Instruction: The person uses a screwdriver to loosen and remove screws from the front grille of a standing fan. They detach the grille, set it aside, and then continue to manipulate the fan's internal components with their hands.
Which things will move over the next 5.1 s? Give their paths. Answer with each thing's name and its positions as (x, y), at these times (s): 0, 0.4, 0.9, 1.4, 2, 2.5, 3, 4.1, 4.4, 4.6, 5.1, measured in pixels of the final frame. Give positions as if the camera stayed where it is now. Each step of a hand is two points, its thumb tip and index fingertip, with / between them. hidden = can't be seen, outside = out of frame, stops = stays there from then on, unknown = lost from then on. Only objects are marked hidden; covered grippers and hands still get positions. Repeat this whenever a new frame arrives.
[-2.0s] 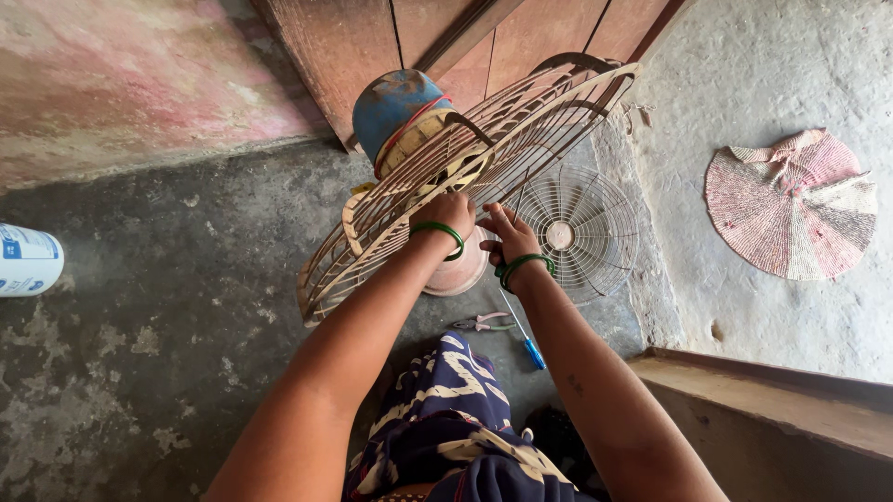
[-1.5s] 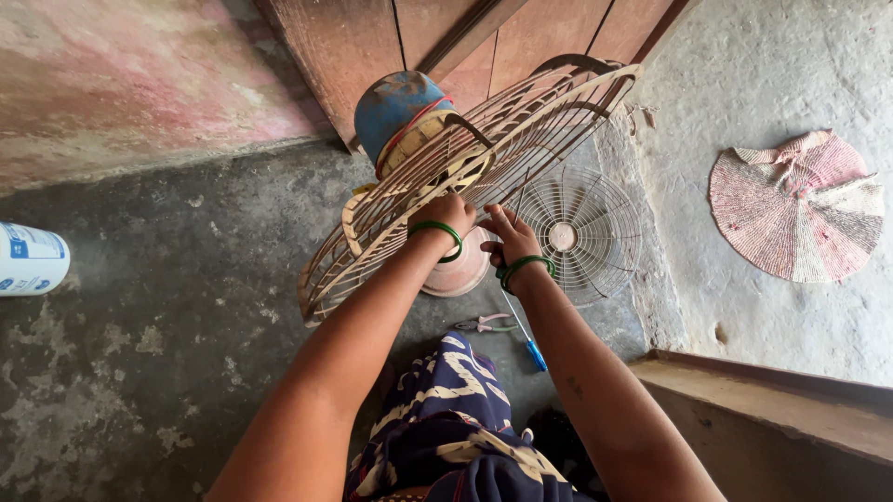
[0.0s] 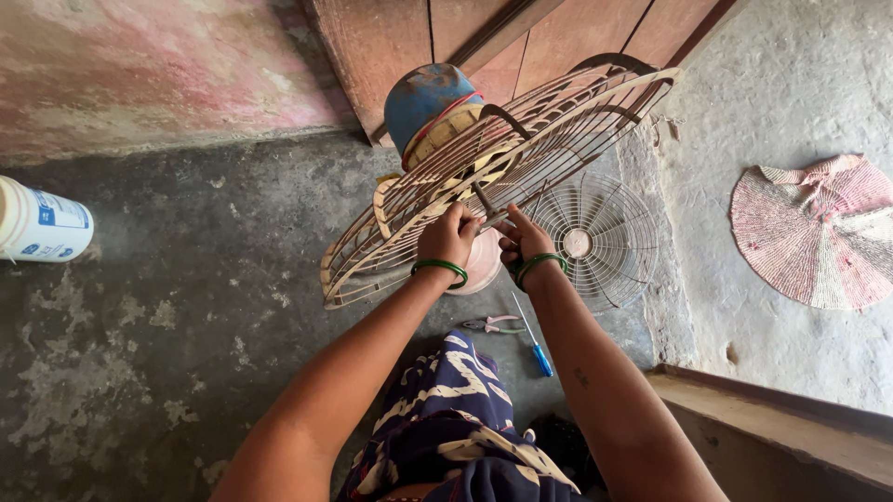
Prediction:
thin metal screwdriver: hidden hidden (539, 206) (539, 204) (524, 208) (526, 208) (499, 225) (502, 224) (501, 224) (501, 226) (544, 200)
left hand: (481, 218)/(469, 222) (482, 217)/(469, 219) (469, 214)/(461, 216) (463, 224)/(477, 227) (484, 192)/(490, 198) (483, 199)/(485, 202) (485, 195)/(486, 215) (492, 192)/(489, 206) (492, 191)/(492, 206) (491, 190)/(492, 204) (483, 193)/(489, 210)
right hand: (514, 208)/(507, 211) (515, 205)/(510, 212) (525, 199)/(512, 208) (510, 206)/(511, 206) (488, 212)/(501, 213) (489, 216)/(500, 218) (460, 245)/(471, 236) (457, 237)/(474, 236) (467, 235)/(478, 235) (471, 231)/(476, 235) (533, 194)/(518, 205)

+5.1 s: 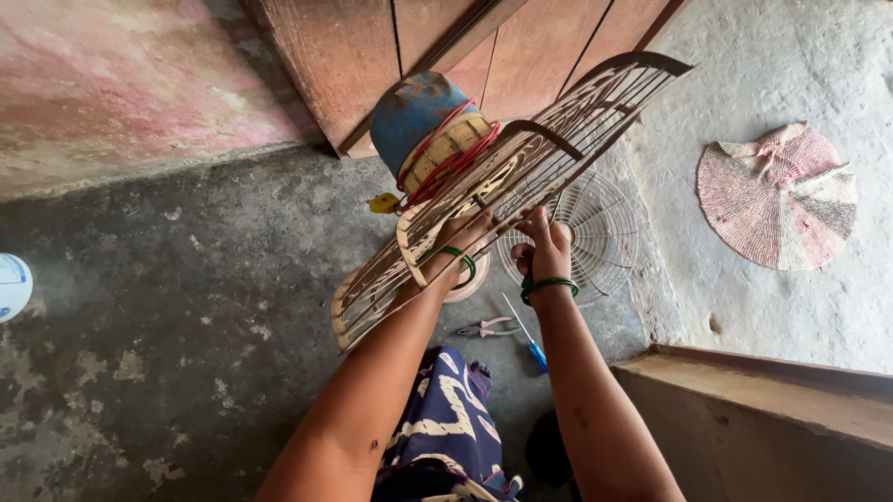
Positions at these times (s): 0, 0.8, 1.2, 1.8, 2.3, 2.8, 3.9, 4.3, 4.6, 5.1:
standing fan with blue motor: (483, 183) (482, 186) (479, 186) (481, 183) (478, 184) (476, 184) (475, 165) (476, 173) (467, 175) (460, 177)
thin metal screwdriver: (554, 212) hidden hidden (540, 211) (545, 202) (546, 205) (548, 201) (569, 190) (586, 180) (564, 176)
left hand: (488, 208)/(493, 224) (496, 210)/(501, 210) (499, 214)/(485, 216) (494, 234)/(478, 260) (472, 231)/(477, 247) (485, 216)/(490, 229) (493, 191)/(479, 213) (480, 193)/(477, 209) (474, 191)/(470, 212) (472, 198)/(469, 216)
right hand: (544, 207)/(526, 218) (545, 203)/(521, 226) (542, 201)/(508, 228) (522, 214)/(510, 224) (520, 218)/(517, 218) (520, 216)/(514, 217) (534, 196)/(518, 213) (568, 203)/(577, 187) (553, 186)/(580, 178) (553, 174)/(531, 184)

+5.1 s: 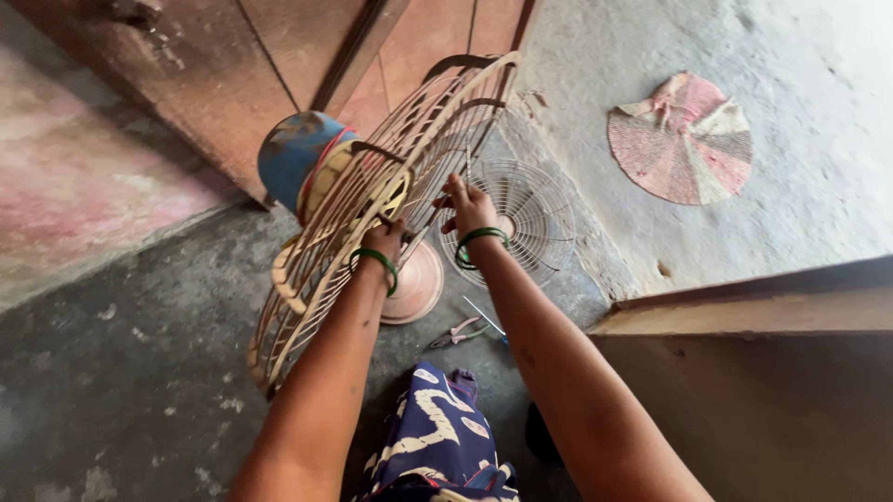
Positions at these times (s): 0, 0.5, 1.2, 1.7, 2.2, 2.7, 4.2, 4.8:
standing fan with blue motor: (380, 202) (384, 204) (391, 205) stops
thin metal screwdriver: (467, 174) (478, 186) (436, 236) (429, 243) (474, 222) hidden (449, 224) (440, 261)
left hand: (401, 219)/(405, 235) (402, 220)/(412, 238) (399, 235)/(410, 245) (412, 225)/(417, 228) (418, 238)/(419, 233) (419, 228)/(416, 224) (427, 326)/(441, 330) (404, 220)/(408, 214)
right hand: (454, 176)/(442, 190) (460, 184)/(447, 198) (408, 255)/(406, 257) (397, 263)/(404, 261) (442, 223)/(441, 224) (451, 215)/(460, 211) (446, 243)/(444, 239) (412, 288)/(417, 271)

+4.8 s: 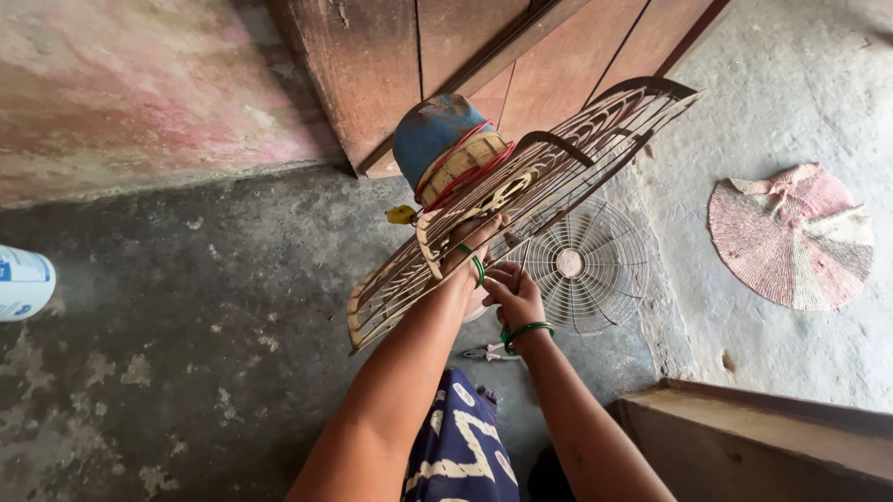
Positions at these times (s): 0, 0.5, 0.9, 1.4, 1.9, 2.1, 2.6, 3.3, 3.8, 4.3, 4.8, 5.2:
thin metal screwdriver: (522, 265) (521, 264) (526, 255) (528, 251) hidden hidden hidden hidden hidden hidden hidden (565, 211)
left hand: (496, 215)/(500, 210) (499, 218)/(503, 216) (498, 214)/(506, 223) (500, 215)/(506, 227) (503, 215)/(509, 228) (500, 215)/(509, 225) (500, 209)/(509, 218) (496, 205)/(501, 224) (494, 208)/(498, 228) (497, 200)/(505, 222) (508, 207)/(506, 237) (502, 205)/(504, 231)
right hand: (488, 282)/(495, 267) (494, 271)/(495, 269) (490, 265)/(501, 265) (486, 269)/(505, 264) (486, 271)/(510, 260) (488, 269)/(515, 256) (525, 260)/(535, 249) (524, 246)/(547, 241) (497, 248)/(532, 231) (482, 260)/(505, 246) (511, 245)/(547, 234) (543, 225)/(540, 222)

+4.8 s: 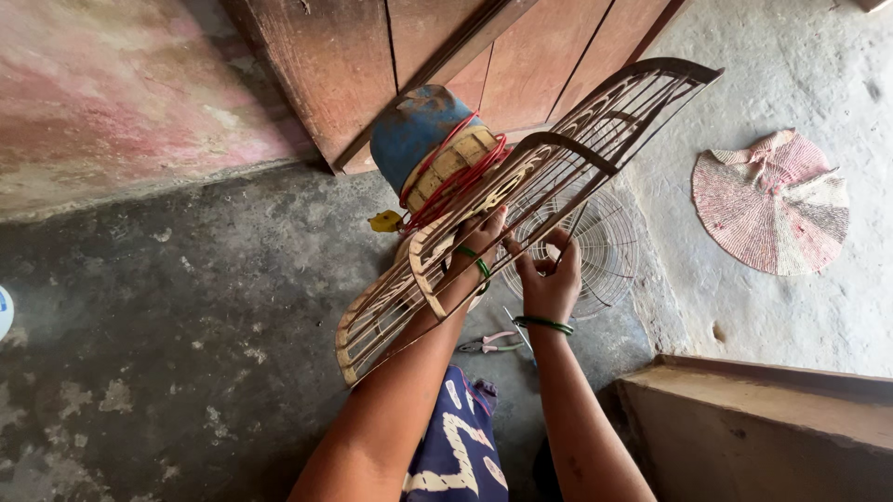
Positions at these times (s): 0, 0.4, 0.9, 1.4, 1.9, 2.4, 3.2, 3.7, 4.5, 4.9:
standing fan with blue motor: (494, 192) (491, 190) (488, 191) (490, 189) (483, 188) (467, 196) (474, 173) (485, 170) (477, 185) (484, 193)
thin metal screwdriver: hidden (570, 210) (564, 207) (544, 220) hidden hidden hidden hidden hidden hidden
left hand: (504, 204)/(502, 235) (498, 203)/(500, 229) (491, 203)/(498, 214) (493, 206)/(503, 230) (497, 202)/(489, 212) (479, 196)/(487, 218) (460, 183)/(464, 208) (463, 181)/(465, 209) (458, 187)/(457, 209) (466, 191)/(460, 205)
right hand: (513, 247)/(550, 234) (548, 225)/(543, 221) (534, 233)/(539, 220) (501, 248)/(513, 232) (507, 237)/(518, 225) (525, 249)/(559, 219) (513, 201)/(497, 226) (515, 202)/(498, 225) (524, 205)/(505, 229) (516, 221)/(521, 221)

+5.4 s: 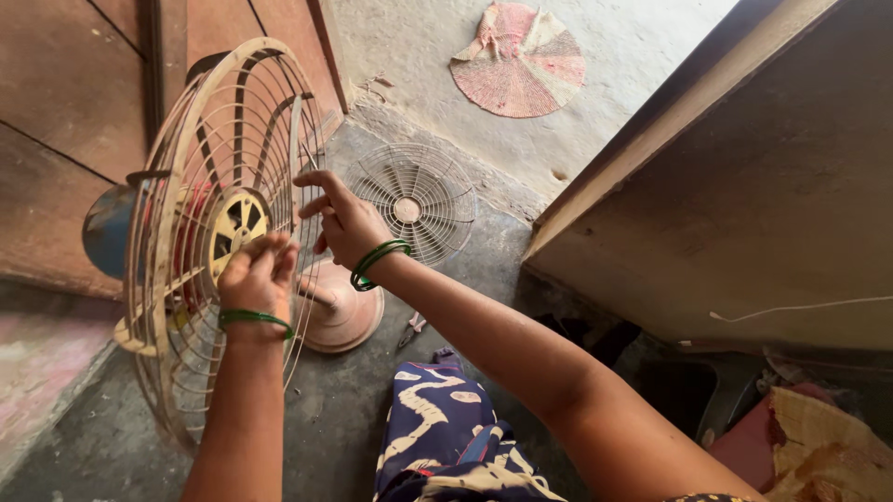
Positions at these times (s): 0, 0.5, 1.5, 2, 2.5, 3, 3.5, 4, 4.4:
standing fan with blue motor: (234, 237) (234, 237) (234, 237) (234, 237) (210, 260) (199, 264) (196, 252) stops
thin metal screwdriver: (335, 188) (262, 170) hidden hidden hidden hidden hidden hidden hidden
left hand: (270, 252)/(273, 243) (262, 218)/(280, 223) (252, 302)/(257, 295) (258, 307)/(263, 300) (268, 283)/(275, 284) (273, 248)/(288, 259) (261, 246)/(286, 259) (268, 248)/(285, 260) (273, 243)/(292, 259)
right hand: (327, 209)/(303, 192) (283, 235)/(258, 214) (283, 307)/(284, 289) (326, 267)/(332, 274) (278, 243)/(300, 245) (277, 248)/(300, 250) (274, 249)/(297, 253) (275, 245)/(297, 253) (281, 244)/(299, 255)

